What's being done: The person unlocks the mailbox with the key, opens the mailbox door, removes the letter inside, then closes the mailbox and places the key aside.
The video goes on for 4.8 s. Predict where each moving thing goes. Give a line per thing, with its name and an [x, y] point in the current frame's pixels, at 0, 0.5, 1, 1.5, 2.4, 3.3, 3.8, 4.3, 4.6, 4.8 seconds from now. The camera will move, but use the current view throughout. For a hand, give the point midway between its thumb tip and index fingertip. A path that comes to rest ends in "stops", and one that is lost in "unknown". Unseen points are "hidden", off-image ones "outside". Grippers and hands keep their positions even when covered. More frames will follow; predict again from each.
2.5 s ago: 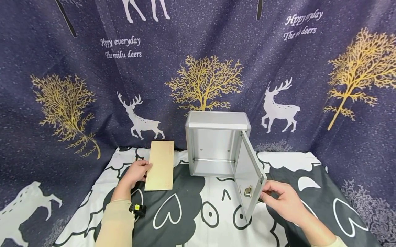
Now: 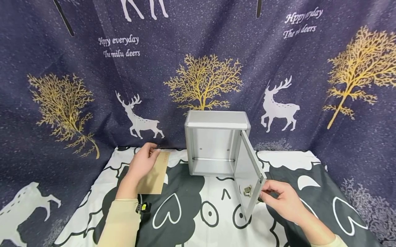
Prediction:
silver mailbox door with red characters: [248, 174] [248, 174] [248, 174] [248, 174] [247, 174] [242, 174] [239, 175] [235, 174] [232, 174] [231, 174]
bunch of black-headed keys: [260, 198] [260, 198] [261, 197] [260, 198] [258, 198] [252, 197] [246, 197] [239, 195] [236, 194] [233, 193]
left hand: [156, 148] [172, 146] [184, 150] [188, 151] stops
right hand: [258, 194] [259, 194] [259, 195] [258, 195] [256, 196] [252, 197] [246, 196] [239, 196] [236, 195] [233, 194]

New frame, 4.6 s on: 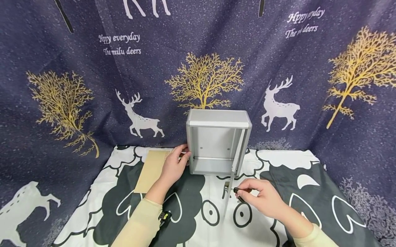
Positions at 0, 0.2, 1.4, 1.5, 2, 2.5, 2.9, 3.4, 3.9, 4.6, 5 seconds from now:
silver mailbox door with red characters: [234, 174] [233, 173] [224, 166] [224, 164] [221, 161] [219, 158] [217, 155] [217, 153] stops
bunch of black-headed keys: [238, 193] [235, 192] [217, 184] [215, 183] [210, 177] [205, 171] [202, 165] [200, 160] [200, 158] stops
right hand: [238, 194] [235, 194] [216, 185] [214, 185] [208, 179] [204, 174] [201, 169] [199, 164] [198, 162] stops

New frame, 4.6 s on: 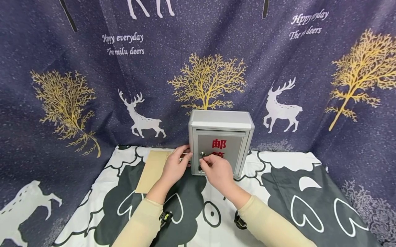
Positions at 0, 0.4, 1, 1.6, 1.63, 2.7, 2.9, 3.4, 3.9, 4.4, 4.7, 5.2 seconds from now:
bunch of black-headed keys: [202, 158] [203, 157] [202, 155] [203, 155] [202, 155] hidden hidden hidden hidden [210, 183] [211, 186] [213, 190]
right hand: [201, 162] [201, 162] [202, 162] [202, 160] [202, 160] [202, 164] [202, 164] [202, 166] [203, 180] [208, 181] [208, 184] [212, 189]

